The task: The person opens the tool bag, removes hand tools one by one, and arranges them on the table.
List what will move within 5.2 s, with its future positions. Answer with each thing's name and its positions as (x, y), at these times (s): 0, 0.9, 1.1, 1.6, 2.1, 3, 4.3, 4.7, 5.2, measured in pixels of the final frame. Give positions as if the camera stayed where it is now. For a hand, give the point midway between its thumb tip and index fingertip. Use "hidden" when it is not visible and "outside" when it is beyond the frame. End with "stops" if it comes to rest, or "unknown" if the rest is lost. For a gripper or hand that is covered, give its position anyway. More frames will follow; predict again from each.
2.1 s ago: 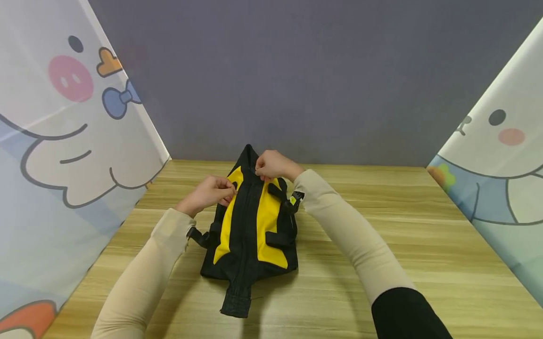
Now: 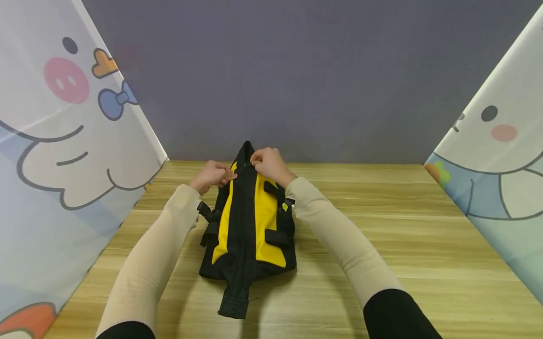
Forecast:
right hand: (250, 163) (246, 177) (245, 180) (246, 187) (242, 190) (244, 194) (246, 232) (247, 242) (247, 261)

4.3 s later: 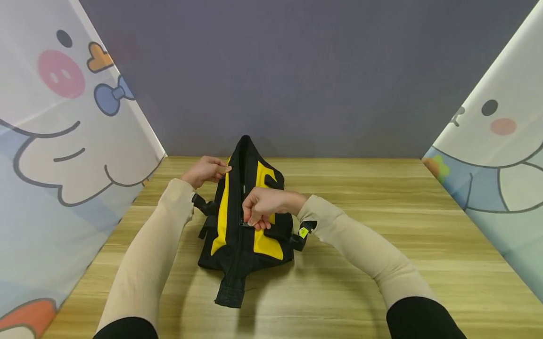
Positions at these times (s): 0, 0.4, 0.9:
right hand: (246, 228) (247, 238) (248, 257)

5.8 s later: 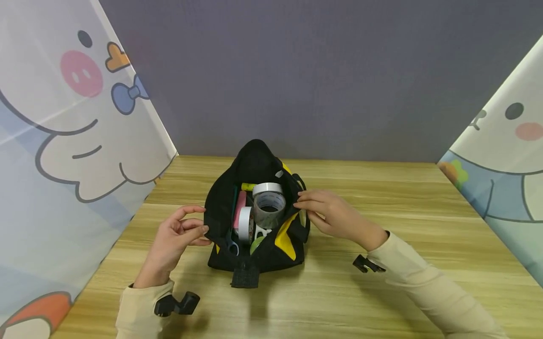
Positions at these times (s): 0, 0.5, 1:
right hand: (302, 211) (290, 197) (254, 160)

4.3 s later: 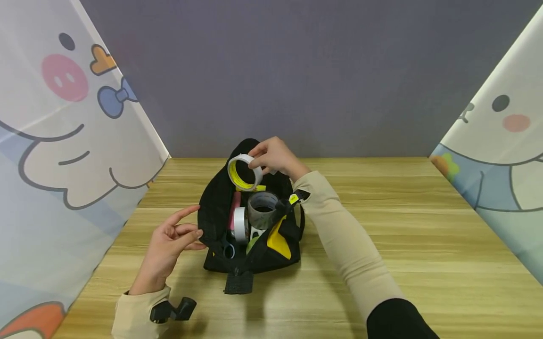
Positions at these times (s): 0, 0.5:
right hand: (245, 162) (254, 155)

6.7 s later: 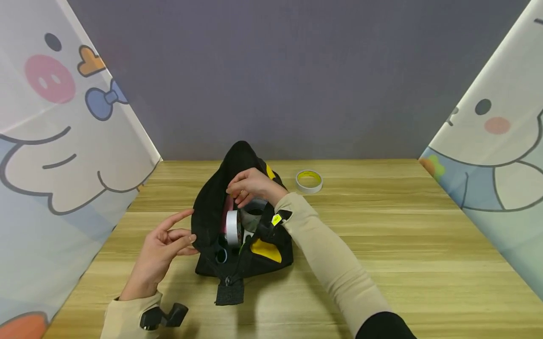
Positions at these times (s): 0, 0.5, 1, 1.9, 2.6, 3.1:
white tape roll with red-printed core: (233, 228) (233, 228) (234, 230) (235, 220) (237, 202) (241, 187)
right hand: (223, 192) (224, 212) (225, 220) (229, 209) (238, 188) (250, 175)

